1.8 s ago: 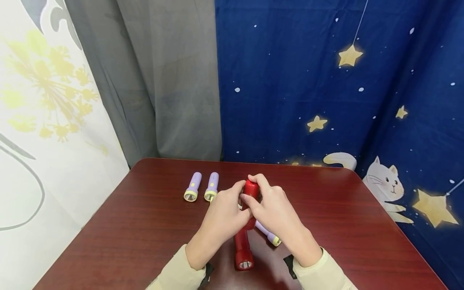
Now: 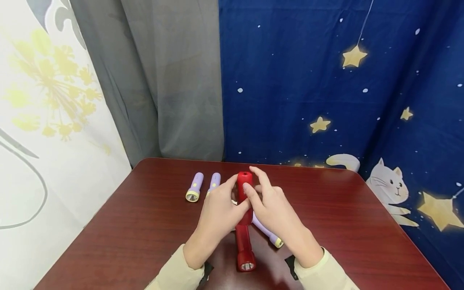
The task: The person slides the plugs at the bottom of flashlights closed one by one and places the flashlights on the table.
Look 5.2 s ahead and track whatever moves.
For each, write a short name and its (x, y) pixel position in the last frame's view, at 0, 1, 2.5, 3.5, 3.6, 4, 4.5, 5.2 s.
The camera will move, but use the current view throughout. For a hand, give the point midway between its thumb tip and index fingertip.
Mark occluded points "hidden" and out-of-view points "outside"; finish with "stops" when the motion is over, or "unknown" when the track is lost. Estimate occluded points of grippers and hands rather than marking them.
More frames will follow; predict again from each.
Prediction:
red flashlight: (245, 195) (235, 190) (237, 177) (234, 189) stops
left hand: (243, 190) (233, 181) (246, 225) (245, 257) (246, 256) (250, 255) (248, 254) (248, 252)
right hand: (242, 180) (226, 202) (230, 191) (228, 196) (228, 197) (228, 196) (226, 199) (234, 199)

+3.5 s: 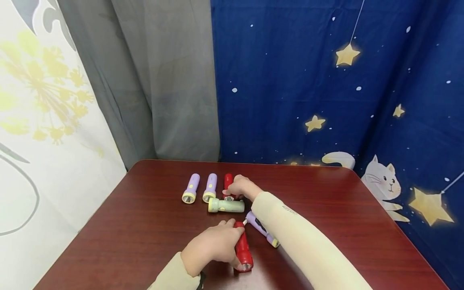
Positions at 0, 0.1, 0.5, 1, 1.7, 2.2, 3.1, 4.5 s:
pale green flashlight: (226, 206) (226, 206) (226, 206) (226, 206) (226, 206) (226, 204) (227, 189) (237, 185)
left hand: (240, 251) (240, 251) (244, 249) (243, 248) (242, 246) (243, 238) (221, 192) (236, 185)
right hand: (224, 193) (224, 194) (223, 193) (222, 196) (229, 196) (237, 208) (225, 190) (233, 177)

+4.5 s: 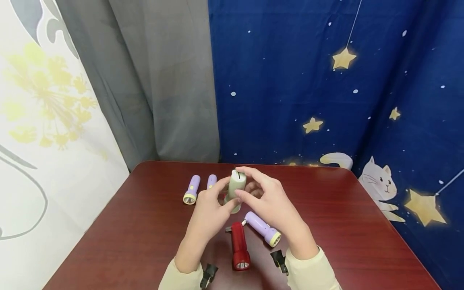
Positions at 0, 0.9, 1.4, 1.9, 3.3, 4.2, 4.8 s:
pale green flashlight: (236, 190) (234, 200) stops
left hand: (234, 190) (232, 198) (231, 199) (231, 202) (234, 207) (232, 204) (232, 203)
right hand: (231, 183) (228, 194) (226, 195) (227, 199) (231, 203) stops

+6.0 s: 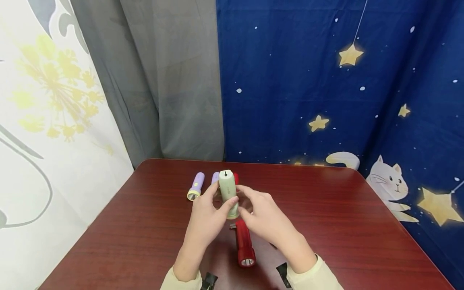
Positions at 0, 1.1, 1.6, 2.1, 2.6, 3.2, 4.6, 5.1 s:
pale green flashlight: (229, 194) (241, 179) (256, 169) (251, 179) (251, 189) stops
red flashlight: (245, 242) (245, 242) (245, 242) (247, 249) (247, 248) (247, 248) (230, 245) (226, 226)
left hand: (229, 191) (231, 190) (237, 208) (244, 231) (243, 231) (245, 238) (234, 229) (227, 211)
right hand: (231, 198) (238, 195) (250, 182) (248, 189) (247, 192) (247, 194) (249, 185) (234, 205)

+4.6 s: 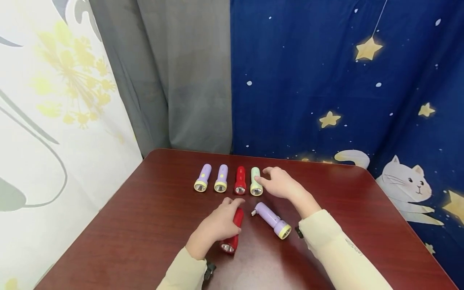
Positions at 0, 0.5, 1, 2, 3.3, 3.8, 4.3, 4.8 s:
red flashlight: (233, 230) (231, 212) (234, 213) (236, 213) (240, 212) stops
left hand: (238, 216) (232, 199) (235, 196) (234, 197) (236, 203) stops
right hand: (255, 175) (240, 194) (237, 196) (235, 193) (236, 195) (236, 198) stops

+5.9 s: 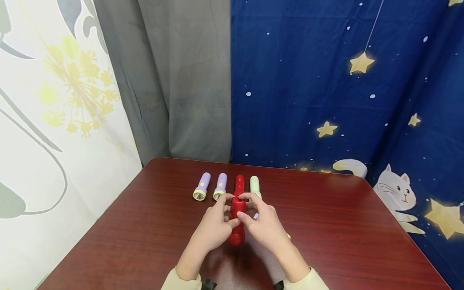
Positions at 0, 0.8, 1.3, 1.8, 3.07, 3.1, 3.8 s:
red flashlight: (238, 222) (232, 219) (234, 220) (236, 217) (264, 167) (264, 167) (272, 178)
right hand: (234, 206) (233, 213) (227, 223) (229, 221) (261, 170) (261, 170) (269, 182)

